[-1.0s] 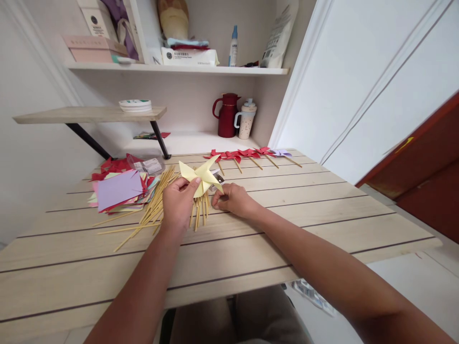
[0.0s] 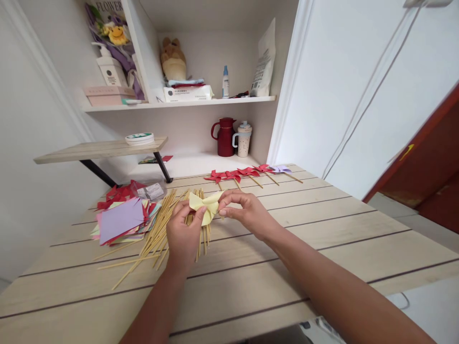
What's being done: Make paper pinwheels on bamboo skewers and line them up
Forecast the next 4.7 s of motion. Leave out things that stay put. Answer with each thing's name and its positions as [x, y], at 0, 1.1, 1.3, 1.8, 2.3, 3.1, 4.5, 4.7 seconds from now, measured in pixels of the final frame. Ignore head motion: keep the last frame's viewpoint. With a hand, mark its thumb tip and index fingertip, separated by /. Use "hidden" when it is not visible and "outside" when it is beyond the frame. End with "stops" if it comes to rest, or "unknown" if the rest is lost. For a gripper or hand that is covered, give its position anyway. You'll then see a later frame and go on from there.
yellow paper pinwheel: [204, 206] [195, 205] [194, 204] [234, 170] [227, 176] [197, 203] [209, 206] [217, 208]
left hand: [205, 207]/[204, 207] [200, 207]/[195, 204] [198, 206]/[194, 205] [239, 172]/[233, 172] [235, 175]/[227, 179] [201, 205]/[197, 206] [211, 206]/[207, 203] [219, 209]/[213, 205]
right hand: [218, 213]/[220, 212] [227, 236]/[223, 234] [225, 225]/[221, 225] [160, 266]/[157, 282] unknown

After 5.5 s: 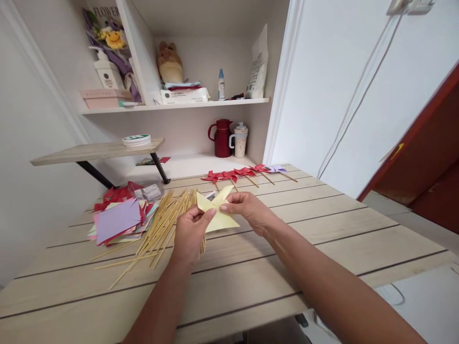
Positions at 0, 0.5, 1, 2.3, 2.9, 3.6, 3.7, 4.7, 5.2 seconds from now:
yellow paper pinwheel: [217, 209] [216, 209] [218, 206] [211, 205] [216, 208] [215, 209] [215, 208] [199, 204] [204, 206]
left hand: [218, 209]/[214, 206] [215, 208]/[214, 208] [218, 208]/[216, 206] [209, 207]/[207, 211] [214, 209]/[212, 211] [215, 209]/[213, 205] [215, 208]/[212, 203] [201, 203]/[199, 200] [210, 206]/[207, 206]
right hand: [220, 208]/[224, 208] [218, 207]/[227, 209] [219, 203]/[227, 207] [219, 200]/[219, 198] [218, 202]/[223, 204] [215, 206]/[223, 209] [217, 203]/[223, 206] [214, 210]/[213, 207] [214, 210]/[218, 213]

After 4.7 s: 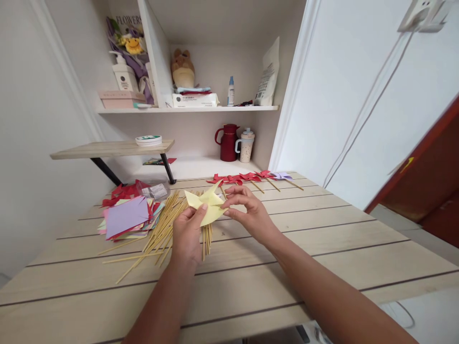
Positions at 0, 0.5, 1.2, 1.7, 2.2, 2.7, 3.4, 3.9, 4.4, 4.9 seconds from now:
yellow paper pinwheel: [208, 204] [212, 207] [215, 208] [217, 211] stops
left hand: [210, 203]/[207, 201] [218, 207]/[215, 207] [221, 209]/[217, 208] [223, 210]/[218, 209] [222, 208]/[218, 207] [222, 209]/[218, 210] [218, 204]/[219, 207] [224, 209]/[221, 211] [218, 207]/[215, 209] [219, 211]/[216, 220]
right hand: [222, 212]/[222, 209] [222, 212]/[226, 215] [225, 212]/[229, 214] [226, 213]/[232, 214] [222, 212]/[230, 214] [223, 212]/[223, 208] [224, 213]/[227, 213] [223, 213]/[228, 214] [233, 198]/[235, 193] [224, 206]/[229, 211]

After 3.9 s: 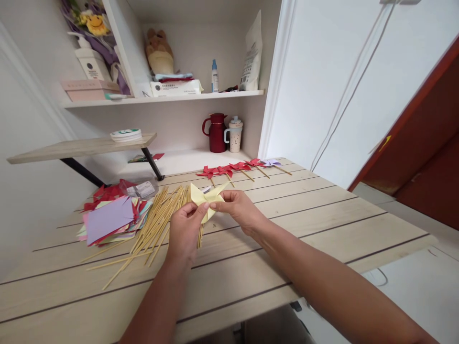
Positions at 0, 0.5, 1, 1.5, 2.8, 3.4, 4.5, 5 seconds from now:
left hand: [211, 203]/[210, 204] [205, 201]/[203, 203] [207, 204]/[205, 214] [210, 204]/[209, 208] [211, 203]/[209, 199] [212, 202]/[209, 198] [213, 206]/[214, 206] [207, 200]/[211, 204]
right hand: [210, 206]/[216, 207] [220, 189]/[221, 184] [211, 199]/[217, 203] [213, 196]/[221, 201] [212, 200]/[221, 204] [212, 198]/[222, 205] [217, 203]/[218, 202] [216, 207]/[217, 203]

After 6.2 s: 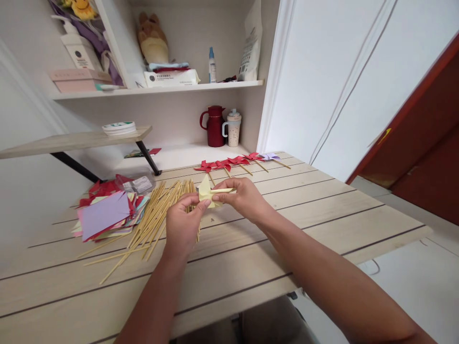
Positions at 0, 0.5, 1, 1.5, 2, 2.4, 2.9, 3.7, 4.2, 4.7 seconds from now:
yellow paper pinwheel: [208, 194] [207, 192] [201, 197] [197, 195] [200, 195] [209, 198] stops
left hand: [210, 199]/[209, 203] [211, 200]/[209, 201] [205, 198]/[202, 196] [195, 198]/[192, 196] [203, 198]/[200, 197] [209, 202]/[208, 204] stops
right hand: [211, 197]/[214, 196] [208, 200]/[215, 197] [213, 186]/[215, 182] [216, 179]/[214, 184] [213, 188]/[215, 173] [216, 181]/[213, 181] [213, 197]/[214, 198] [214, 197]/[217, 199] [217, 196]/[218, 199] [212, 199]/[217, 200]

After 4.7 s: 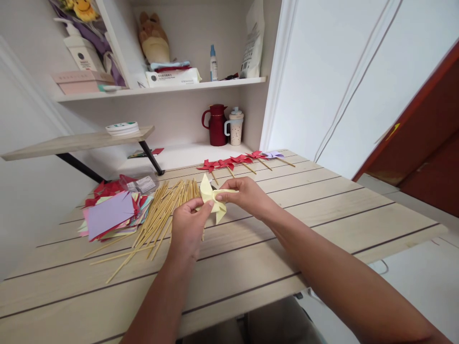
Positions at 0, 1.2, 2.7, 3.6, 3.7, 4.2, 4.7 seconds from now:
yellow paper pinwheel: [213, 198] [212, 192] [187, 188] [187, 191] [188, 191] stops
left hand: [217, 200]/[214, 200] [217, 199]/[214, 200] [190, 194]/[184, 194] [191, 194]/[185, 196] [192, 194]/[186, 196] stops
right hand: [216, 198]/[221, 199] [219, 198]/[221, 199] [221, 213]/[217, 213] [220, 221]/[215, 220] [220, 222]/[216, 221] [218, 225]/[215, 221] [217, 226]/[213, 222]

